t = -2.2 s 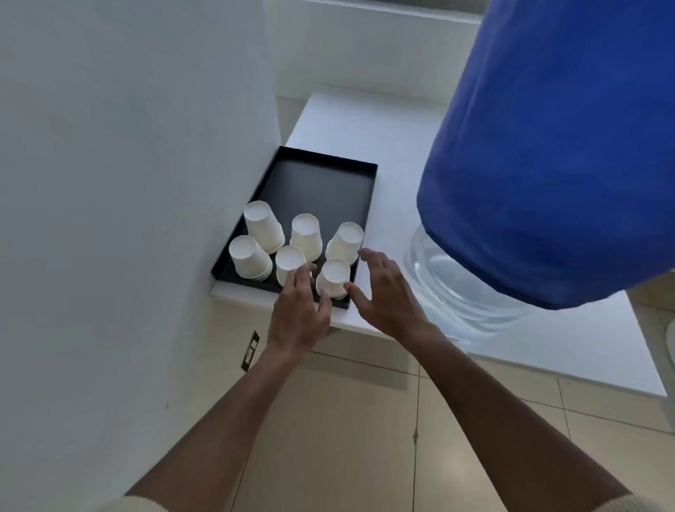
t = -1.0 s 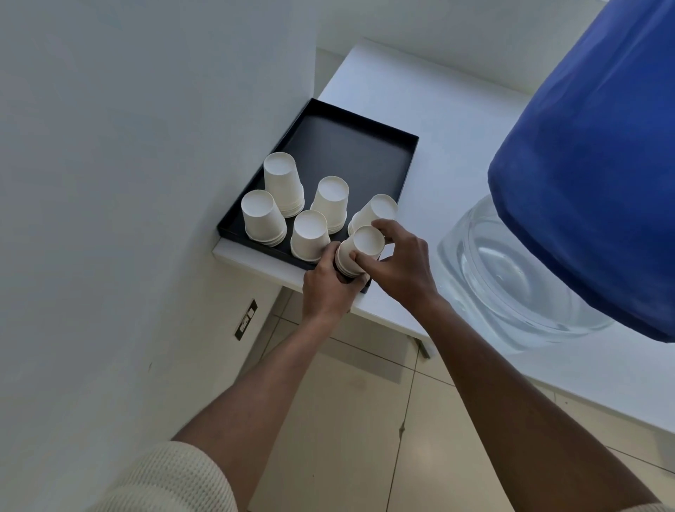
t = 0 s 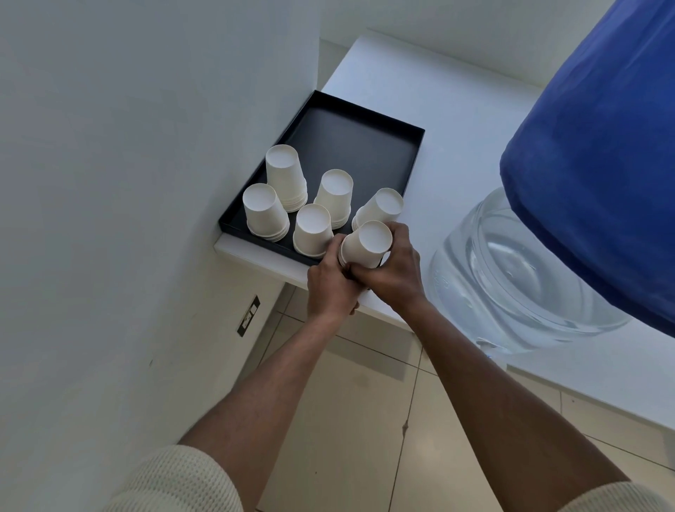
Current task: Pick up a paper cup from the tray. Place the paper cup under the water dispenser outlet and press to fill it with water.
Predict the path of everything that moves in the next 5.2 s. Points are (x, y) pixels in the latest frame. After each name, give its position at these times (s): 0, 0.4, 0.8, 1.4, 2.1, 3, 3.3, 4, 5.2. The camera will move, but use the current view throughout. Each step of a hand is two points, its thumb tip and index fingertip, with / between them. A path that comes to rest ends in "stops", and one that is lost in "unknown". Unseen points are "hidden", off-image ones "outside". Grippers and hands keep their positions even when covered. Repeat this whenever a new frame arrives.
white paper cup: (368, 244) (372, 238) (397, 231) (449, 326) (536, 433) (479, 431) (467, 416) (476, 377) (482, 380)
left hand: (361, 272)/(358, 244) (369, 273)/(359, 247) (372, 272)/(353, 235) (438, 297)/(437, 335) (583, 472)/(529, 352) (496, 462)/(469, 398) (469, 409)/(437, 385) (491, 401)/(494, 359) (523, 362)/(509, 366)
right hand: (351, 266)/(378, 233) (354, 260)/(374, 226) (371, 254)/(400, 218) (425, 349)/(463, 305) (500, 480)/(565, 394) (450, 436)/(491, 414) (442, 417)/(473, 403) (449, 375)/(480, 367) (454, 373)/(487, 367)

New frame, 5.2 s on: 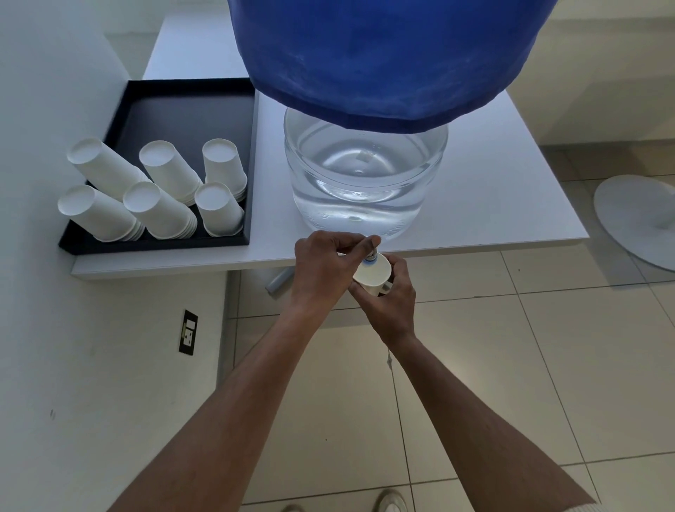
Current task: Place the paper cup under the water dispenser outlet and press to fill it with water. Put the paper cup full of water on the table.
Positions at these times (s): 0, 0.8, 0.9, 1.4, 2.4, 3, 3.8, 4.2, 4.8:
white paper cup: (373, 273) (374, 273) (375, 272) (375, 273) (379, 274) (382, 274) (383, 280) (387, 288) (474, 286)
left hand: (376, 235)/(372, 245) (375, 236)/(369, 244) (374, 238)/(369, 243) (375, 238)/(369, 246) (378, 237)/(371, 260) (379, 264)/(377, 271) (374, 270)/(372, 275) (347, 258)/(361, 281) (435, 283)/(440, 287)
right hand: (347, 279)/(375, 261) (349, 277)/(378, 261) (349, 278)/(379, 260) (349, 279)/(378, 261) (356, 284)/(377, 263) (357, 282)/(377, 263) (358, 289)/(381, 269) (365, 296)/(394, 277) (447, 293)/(482, 269)

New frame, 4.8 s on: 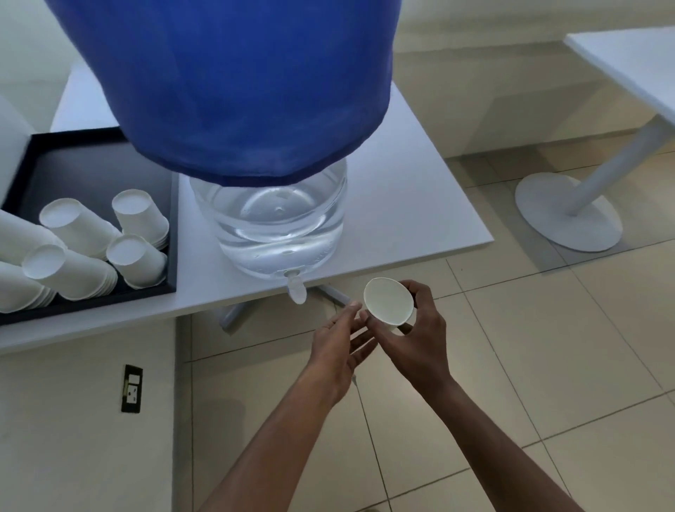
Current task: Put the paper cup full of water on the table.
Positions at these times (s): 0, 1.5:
white paper cup: (388, 304) (402, 208)
left hand: (360, 303)/(367, 306) (381, 229)/(386, 219)
right hand: (365, 314)/(394, 287) (384, 214)/(410, 198)

